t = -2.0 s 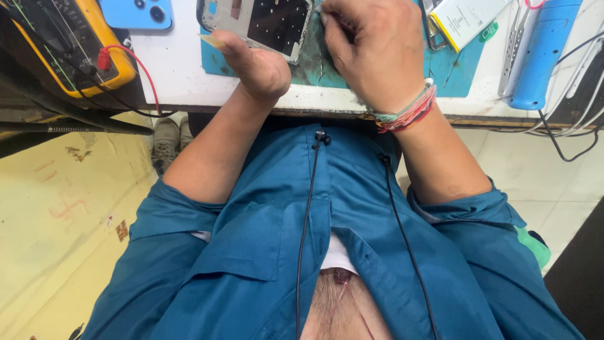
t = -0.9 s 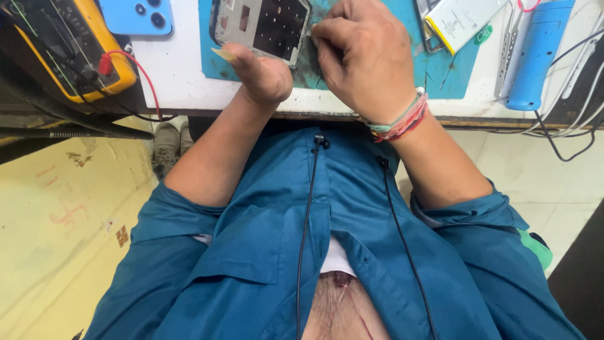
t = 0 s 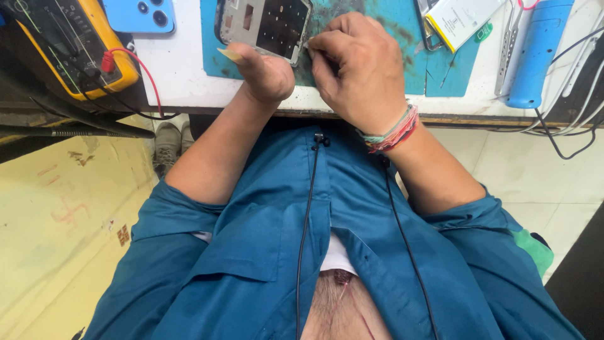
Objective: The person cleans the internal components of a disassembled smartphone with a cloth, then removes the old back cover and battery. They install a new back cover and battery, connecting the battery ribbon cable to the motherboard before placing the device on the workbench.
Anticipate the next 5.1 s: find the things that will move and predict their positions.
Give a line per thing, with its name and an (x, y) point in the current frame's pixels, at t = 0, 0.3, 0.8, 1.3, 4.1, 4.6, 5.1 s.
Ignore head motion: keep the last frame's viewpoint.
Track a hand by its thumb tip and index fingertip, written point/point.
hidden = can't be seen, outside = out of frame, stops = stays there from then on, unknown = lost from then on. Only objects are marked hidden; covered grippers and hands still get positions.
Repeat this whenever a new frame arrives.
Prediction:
grey and black phone mid-frame: (263, 24) (262, 22) (262, 24) (269, 22) (302, 20) stops
left hand: (246, 52)/(260, 9) (260, 53)/(249, 34) (247, 55)/(254, 15) (247, 56)/(258, 7) (287, 41)/(281, 2) (289, 45)/(285, 9) (285, 35)/outside

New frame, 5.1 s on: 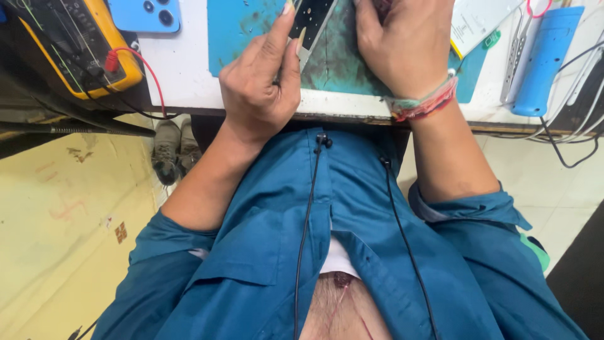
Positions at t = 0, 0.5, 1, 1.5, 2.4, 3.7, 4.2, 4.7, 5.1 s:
grey and black phone mid-frame: (311, 24) (312, 23) (312, 23) (312, 25) (311, 29) (312, 33) (326, 38) (319, 38) (315, 41)
left hand: (293, 38)/outside (294, 40)/(290, 4) (295, 39)/(289, 4) (296, 41)/(293, 6) (297, 41)/(295, 8) (238, 78)/outside (319, 73)/(317, 60) (300, 59)/(300, 38) (304, 53)/(308, 7)
right hand: outside/(375, 4) (363, 3)/(367, 10) (359, 8)/(360, 14) (355, 12)/(353, 18) (306, 99)/(303, 89) (351, 35)/(347, 20) unknown

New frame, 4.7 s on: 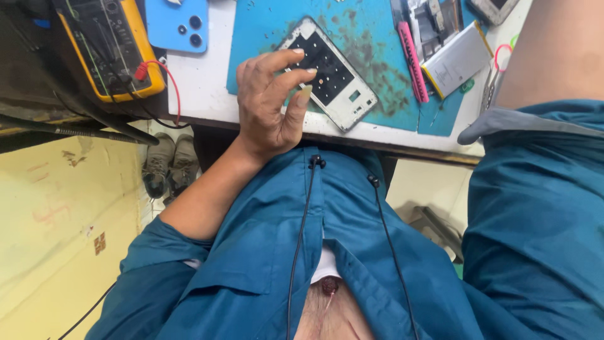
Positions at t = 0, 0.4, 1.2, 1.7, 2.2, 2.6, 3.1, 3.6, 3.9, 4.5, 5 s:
grey and black phone mid-frame: (326, 74) (324, 77) (327, 76) (321, 74) (322, 68) (324, 65) (325, 73) (323, 72) (336, 71) (360, 41) (331, 72)
crumpled beige cloth: hidden (343, 65) (324, 42) (305, 22) (324, 31) (320, 22) (357, 71) (381, 97) (430, 116) (426, 111) (369, 80)
left hand: (309, 90)/(310, 73) (314, 85)/(320, 49) (346, 123)/(339, 104) (341, 115)/(334, 103) (340, 115)/(334, 103) (342, 113)/(336, 101) (342, 110)/(336, 100) (344, 110)/(338, 100) (346, 139)/(364, 84) (378, 89)/outside (352, 107)/(344, 38)
right hand: (397, 12)/(402, 5) (367, 57)/(377, 46) (340, 47)/(344, 44) (323, 31)/(332, 31) (336, 49)/(346, 46) (339, 40)/(346, 39) (357, 67)/(368, 67) (381, 100)/(389, 97) (431, 118)/(434, 116) (435, 121)/(441, 117) (376, 88)/(382, 83)

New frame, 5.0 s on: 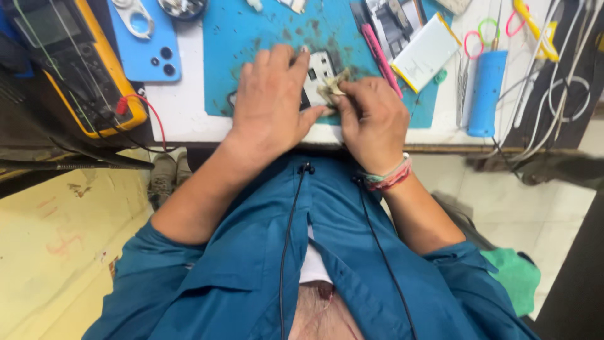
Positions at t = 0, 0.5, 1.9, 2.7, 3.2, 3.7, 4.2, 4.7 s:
crumpled beige cloth: (335, 87) (320, 47) (350, 106) (373, 100) (311, 70) (282, 58) (345, 108) (354, 100)
left hand: (322, 114)/(304, 51) (321, 116)/(304, 54) (319, 111)/(299, 48) (263, 126)/(221, 80) (314, 131)/(311, 105) (309, 130)/(312, 104) (310, 125)/(309, 103) (307, 119)/(310, 101)
right hand: (343, 93)/(347, 88) (329, 68)/(339, 73) (360, 115)/(368, 108) (372, 102)/(379, 93) (309, 70)/(314, 65) (285, 60)/(291, 53) (350, 112)/(355, 109) (351, 109)/(362, 110)

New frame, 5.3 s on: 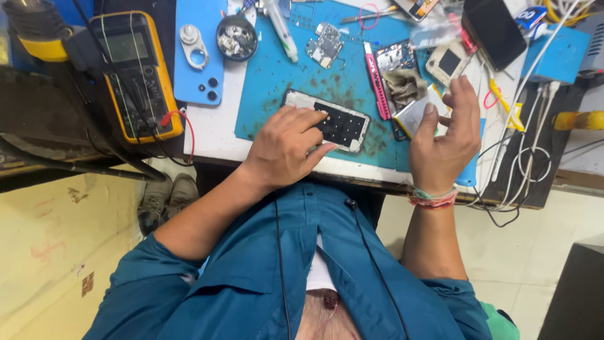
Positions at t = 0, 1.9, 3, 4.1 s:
grey and black phone mid-frame: (327, 121) (324, 104) (333, 91) (322, 92)
right hand: (433, 109)/(453, 85) (379, 137)/(389, 133) (378, 140)/(387, 147) (361, 139)/(374, 124)

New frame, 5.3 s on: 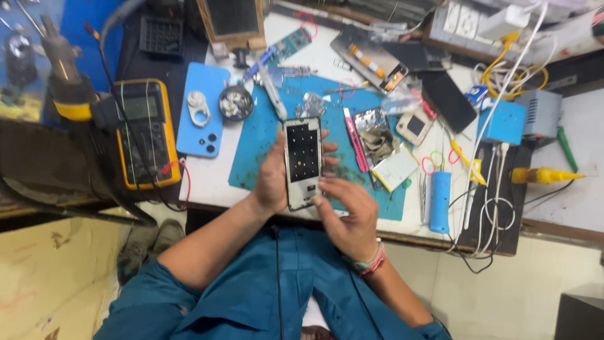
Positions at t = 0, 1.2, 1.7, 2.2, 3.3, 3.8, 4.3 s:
grey and black phone mid-frame: (303, 163) (323, 171) (333, 178) (321, 177) (317, 175) stops
pink utility knife: (356, 143) (356, 127) (355, 150) (335, 170) stops
left hand: (279, 132)/(325, 133) (314, 180)/(304, 134) (311, 202)/(312, 147) stops
right hand: (318, 198)/(323, 184) (358, 138)/(363, 132) (364, 160)/(362, 151) (333, 170)/(333, 157) (326, 168)/(323, 153) stops

